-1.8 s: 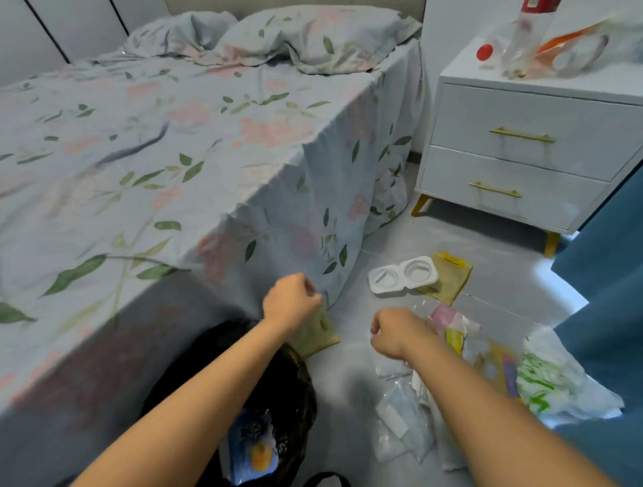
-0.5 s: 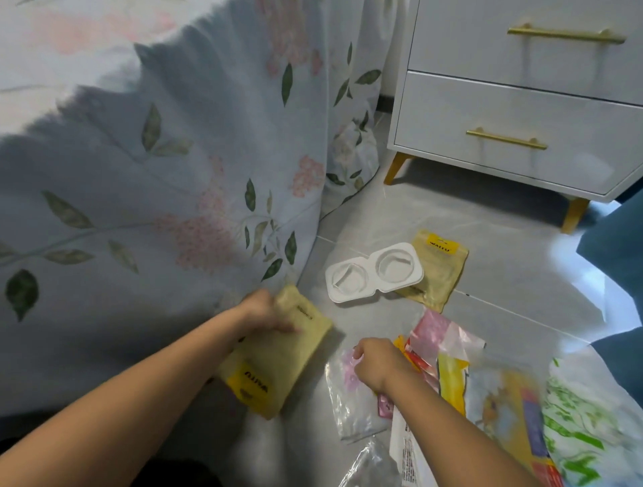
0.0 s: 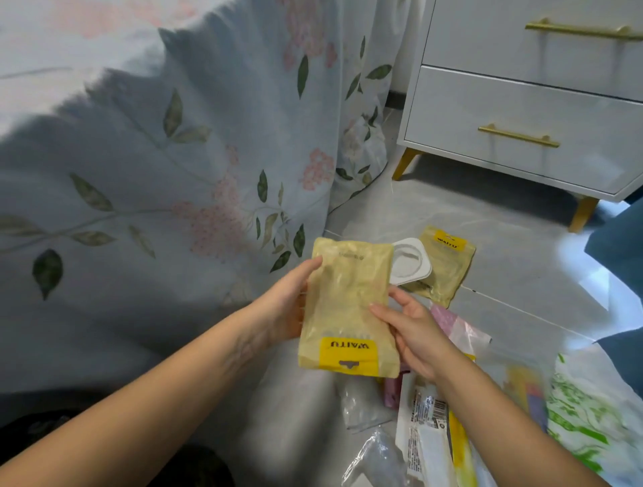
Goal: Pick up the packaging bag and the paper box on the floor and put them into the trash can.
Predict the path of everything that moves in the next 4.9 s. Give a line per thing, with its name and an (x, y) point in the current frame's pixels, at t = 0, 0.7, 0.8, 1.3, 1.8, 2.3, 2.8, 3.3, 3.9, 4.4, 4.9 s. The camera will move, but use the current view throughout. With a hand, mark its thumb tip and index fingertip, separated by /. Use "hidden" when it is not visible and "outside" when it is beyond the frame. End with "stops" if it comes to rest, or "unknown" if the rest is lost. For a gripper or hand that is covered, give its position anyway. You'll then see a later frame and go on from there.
small yellow WAITU pouch: (349, 307) outside outside outside outside outside outside outside outside stops
clear plastic bag with white label: (376, 465) (376, 465) (376, 465) (376, 465) (376, 465) (376, 465) (376, 465) (376, 465) (373, 475) (383, 439) outside
left hand: (327, 259)/(338, 289) outside/(308, 460) outside outside outside outside outside (167, 480)/(157, 474) outside outside outside
right hand: (367, 308)/(365, 286) (378, 454)/outside (374, 469)/outside outside outside outside (294, 485)/(270, 467) (377, 473)/(351, 462) outside/(380, 467) (391, 478)/(394, 476) outside

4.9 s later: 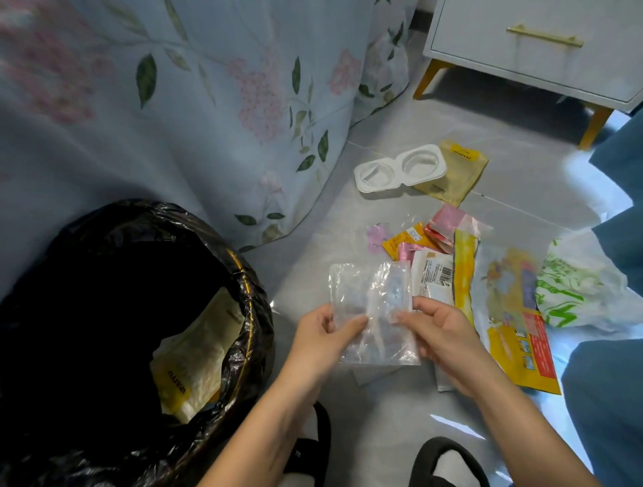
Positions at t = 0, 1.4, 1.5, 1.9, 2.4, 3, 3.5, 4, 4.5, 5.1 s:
clear plastic bag with white label: (373, 313) (125, 312) (116, 316) (149, 376) (182, 393) (182, 393) (182, 393) (182, 393) hidden hidden
small clear zip bag: (374, 373) (374, 373) (374, 373) (374, 373) (363, 352) (201, 248) (161, 292) (173, 363) (186, 383) (186, 383)
left hand: (365, 318)/(366, 315) (150, 286)/(140, 269) (139, 292)/(125, 281) (170, 354)/(154, 340) (185, 327)/(136, 303) (250, 257)/(243, 244) (167, 290)/(160, 287) (137, 373)/(134, 358) (259, 218)/(255, 207) (375, 292)/(359, 289)
right hand: (391, 313)/(383, 308) (376, 330)/(369, 315) (372, 329)/(367, 315) (376, 348)/(360, 315) (369, 345)/(373, 332) (261, 226)/(271, 219) (289, 285)/(293, 275) (341, 313)/(344, 306) (407, 285)/(406, 268) (418, 266)/(412, 261)

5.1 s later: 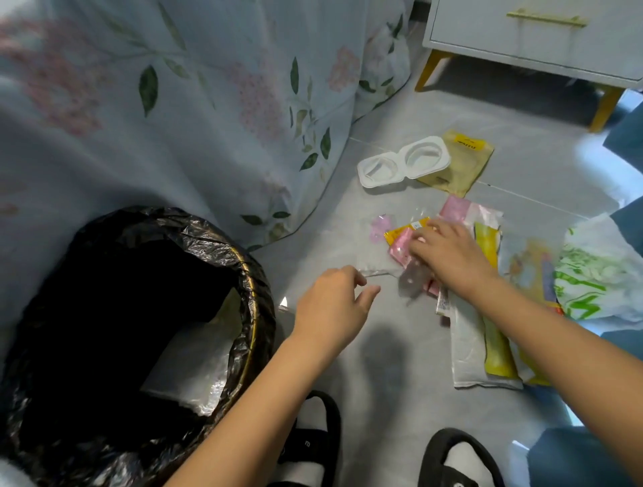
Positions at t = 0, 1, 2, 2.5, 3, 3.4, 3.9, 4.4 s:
flat white carton with round cutouts: (422, 273) (341, 294) (351, 294) (338, 260) (351, 254) (361, 249) (354, 245) (311, 234)
white padded mailer: (470, 339) (456, 322) (467, 292) (398, 290) (371, 302) (396, 324) (402, 333) (377, 255)
left hand: (377, 284)/(362, 282) (342, 295)/(344, 295) (357, 295)/(357, 298) (353, 261)/(373, 275) (358, 285)/(342, 258) (370, 296)/(367, 281) (331, 270)/(369, 270) (360, 270)/(368, 259)
right hand: (422, 258)/(416, 253) (425, 326)/(428, 287) (494, 257)/(501, 235) (416, 268)/(417, 247) (380, 311)/(387, 255) (418, 283)/(407, 278) (428, 328)/(415, 259) (382, 265)/(404, 252)

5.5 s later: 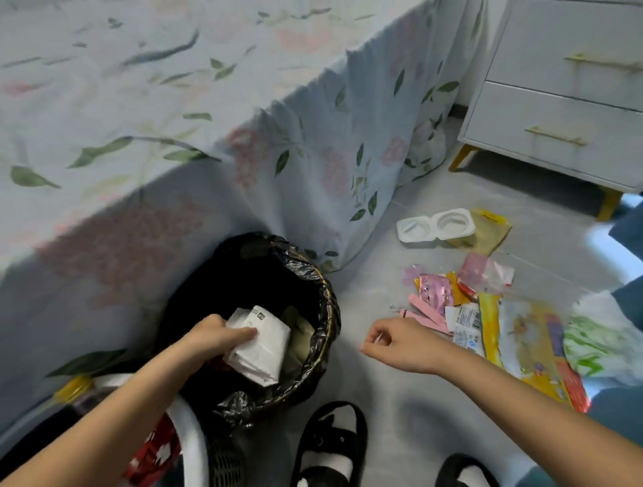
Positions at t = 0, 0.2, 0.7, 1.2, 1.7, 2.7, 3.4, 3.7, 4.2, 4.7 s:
flat white carton with round cutouts: (237, 326) (242, 337) (225, 345) stops
large torn yellow packaging bag: (529, 346) (529, 346) (537, 355) (531, 358) (521, 326) (452, 364) (447, 364) (456, 386) (450, 382) (462, 378)
left hand: (256, 331)/(241, 341) (260, 342)/(235, 346) (359, 217)/(357, 214) (432, 348)/(435, 351) (440, 356)/(436, 359) (403, 348)/(408, 337) (410, 343)/(415, 344) (392, 349)/(411, 344) (433, 341)/(430, 347) (430, 351)/(438, 331)
right hand: (357, 344)/(366, 347) (371, 348)/(379, 350) (482, 351)/(491, 339) (482, 386)/(527, 366) (522, 363)/(527, 365) (470, 341)/(470, 320) (479, 363)/(475, 345) (488, 383)/(490, 385) (502, 394)/(485, 390) (547, 395)/(512, 354)

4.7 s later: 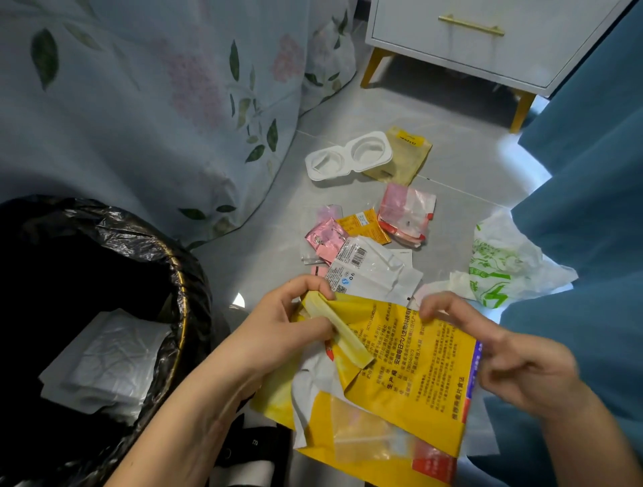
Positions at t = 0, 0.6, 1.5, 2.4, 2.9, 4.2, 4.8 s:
large torn yellow packaging bag: (374, 384) (368, 336) (349, 328) (271, 309) (8, 312) (96, 309) (96, 309)
left hand: (337, 332)/(344, 303) (314, 266)/(305, 259) (328, 315)/(332, 300) (258, 284)/(236, 260) (24, 308)/(8, 289) (221, 201)/(232, 194) (338, 285)/(329, 277)
right hand: (484, 366)/(439, 318) (374, 308)/(368, 302) (370, 330)/(366, 308) (308, 303)/(305, 267) (10, 284)/(41, 229) (372, 291)/(370, 286) (374, 277)/(390, 257)

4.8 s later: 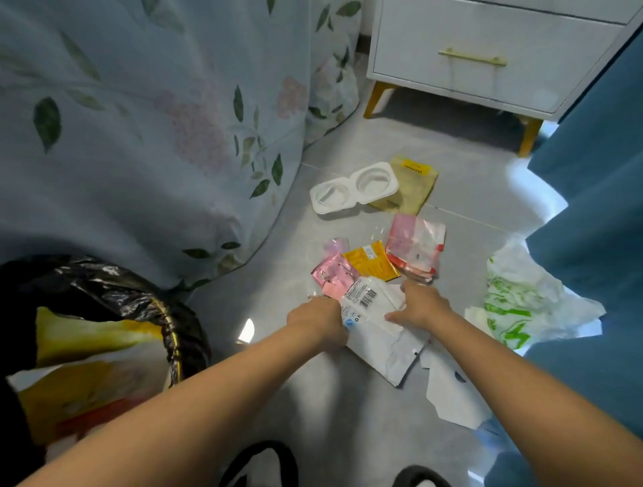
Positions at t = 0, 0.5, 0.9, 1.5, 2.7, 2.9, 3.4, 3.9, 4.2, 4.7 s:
white snack packet with barcode: (382, 327) (373, 317) (389, 323) (386, 327) (377, 326) (316, 312) outside (105, 433) (109, 440) (109, 440)
small flat white paper box: (406, 294) (406, 294) (406, 294) (406, 294) (406, 294) (406, 294) (406, 294) (406, 294) (406, 294) (389, 298)
left hand: (346, 329)/(336, 318) (350, 311)/(352, 310) (358, 311)/(364, 298) (375, 320)/(367, 309) (366, 315)/(348, 311) (304, 302)/(264, 304) outside (65, 435)/(60, 408) (179, 274)/(180, 262) (340, 339)/(335, 321)
right hand: (384, 315)/(401, 292) (380, 313)/(379, 303) (394, 324)/(386, 302) (402, 346)/(387, 319) (382, 326)/(374, 321) (352, 353)/(354, 341) (332, 416)/(330, 402) (324, 401)/(319, 399) (361, 386)/(352, 388) (401, 310)/(396, 300)

